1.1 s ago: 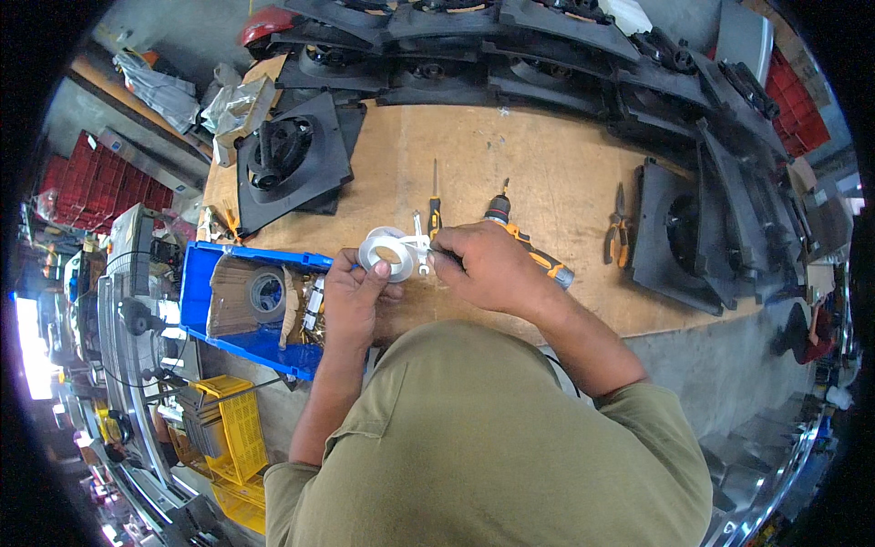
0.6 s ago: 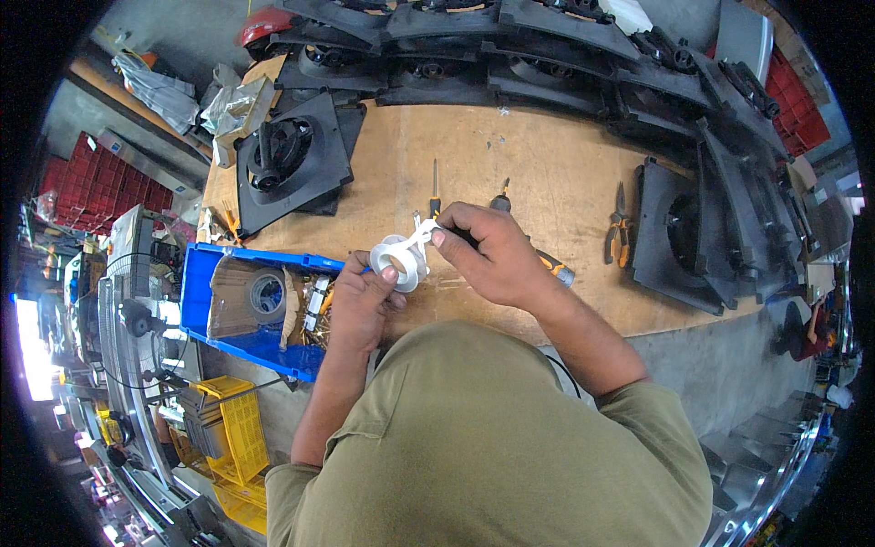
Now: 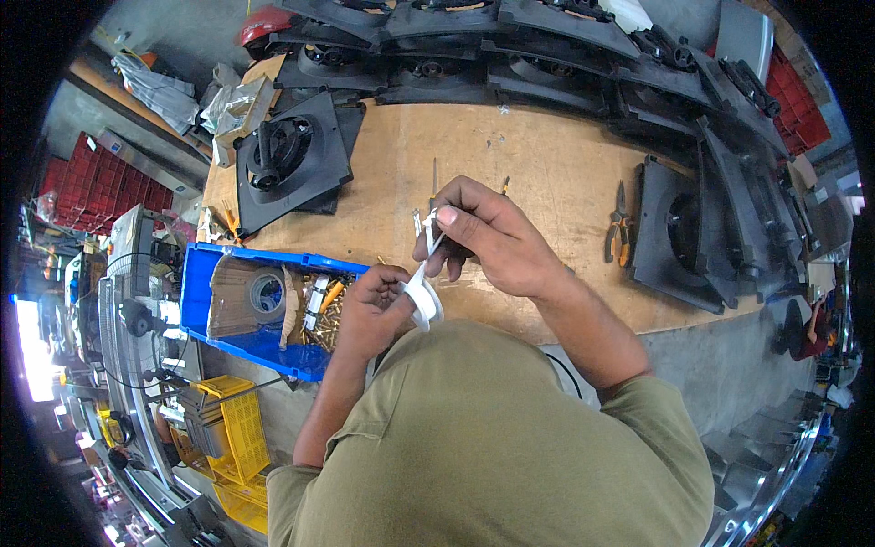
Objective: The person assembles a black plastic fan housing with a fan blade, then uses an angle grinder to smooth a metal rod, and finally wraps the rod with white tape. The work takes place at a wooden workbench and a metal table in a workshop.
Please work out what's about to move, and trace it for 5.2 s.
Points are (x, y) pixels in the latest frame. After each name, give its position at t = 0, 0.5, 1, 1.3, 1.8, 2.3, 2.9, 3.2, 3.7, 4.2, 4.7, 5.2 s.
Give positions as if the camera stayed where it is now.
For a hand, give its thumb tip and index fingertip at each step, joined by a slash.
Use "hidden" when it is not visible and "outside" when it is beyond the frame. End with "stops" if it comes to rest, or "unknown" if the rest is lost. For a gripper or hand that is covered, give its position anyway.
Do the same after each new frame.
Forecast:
white thread-seal tape spool: (422, 301) (424, 307) (430, 317) (435, 331) (380, 295) (397, 278) (411, 310) (421, 342) (360, 281) (378, 286) (407, 301) (412, 309)
strip of white tape: (431, 232) (432, 253) (436, 298) (432, 301) (434, 304) (467, 250) (429, 277) (440, 311) (486, 256) (441, 263) stops
left hand: (412, 295)/(406, 279) (409, 299)/(407, 284) (412, 315)/(419, 297) (413, 334)/(426, 318) (370, 277)/(353, 268) (381, 272)/(382, 259) (400, 302)/(402, 283) (400, 334)/(404, 313) (359, 279)/(351, 255) (360, 288)/(353, 262) (396, 311)/(395, 288) (390, 297)/(392, 296)
right hand: (440, 209)/(433, 226) (424, 267)/(427, 245) (452, 306)/(469, 292) (454, 305)/(471, 291) (431, 316)/(446, 312) (506, 253)/(481, 273) (441, 278)/(456, 259) (483, 297)/(491, 290) (497, 260)/(493, 252) (457, 272)/(449, 241) (418, 326)/(415, 305) (415, 332)/(413, 305)

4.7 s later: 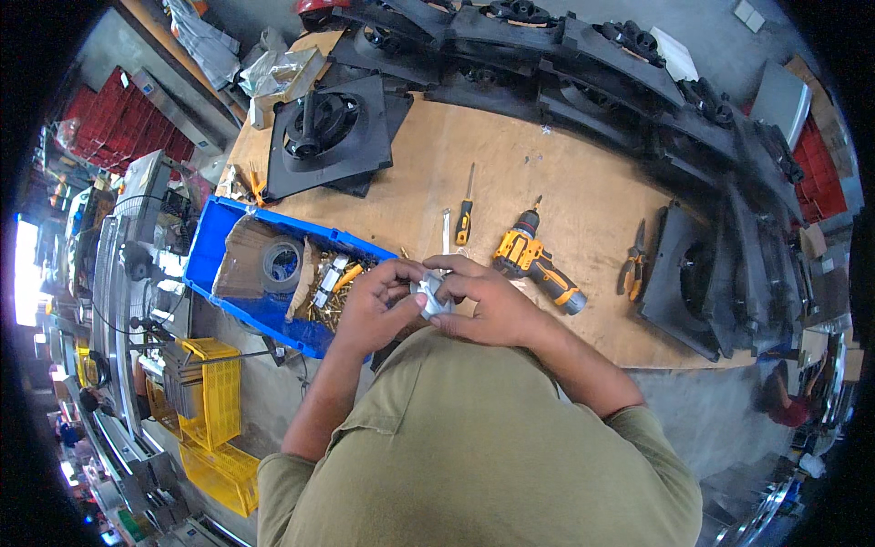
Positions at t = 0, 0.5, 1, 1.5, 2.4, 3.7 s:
white thread-seal tape spool: (433, 294) (437, 303) (425, 303) (422, 294) (414, 285) (489, 282)
small brass fitting: hidden hidden hidden hidden (389, 271) (461, 265)
left hand: (420, 302)/(423, 279) (414, 288)/(416, 287) (399, 294)/(393, 289) (347, 290)/(355, 282) (384, 280)/(379, 262) (456, 277)/(455, 257)
right hand: (440, 321)/(440, 300) (435, 326)/(437, 300) (417, 305)/(410, 294) (415, 298)/(417, 293) (397, 289)/(397, 276) (471, 275)/(478, 256)

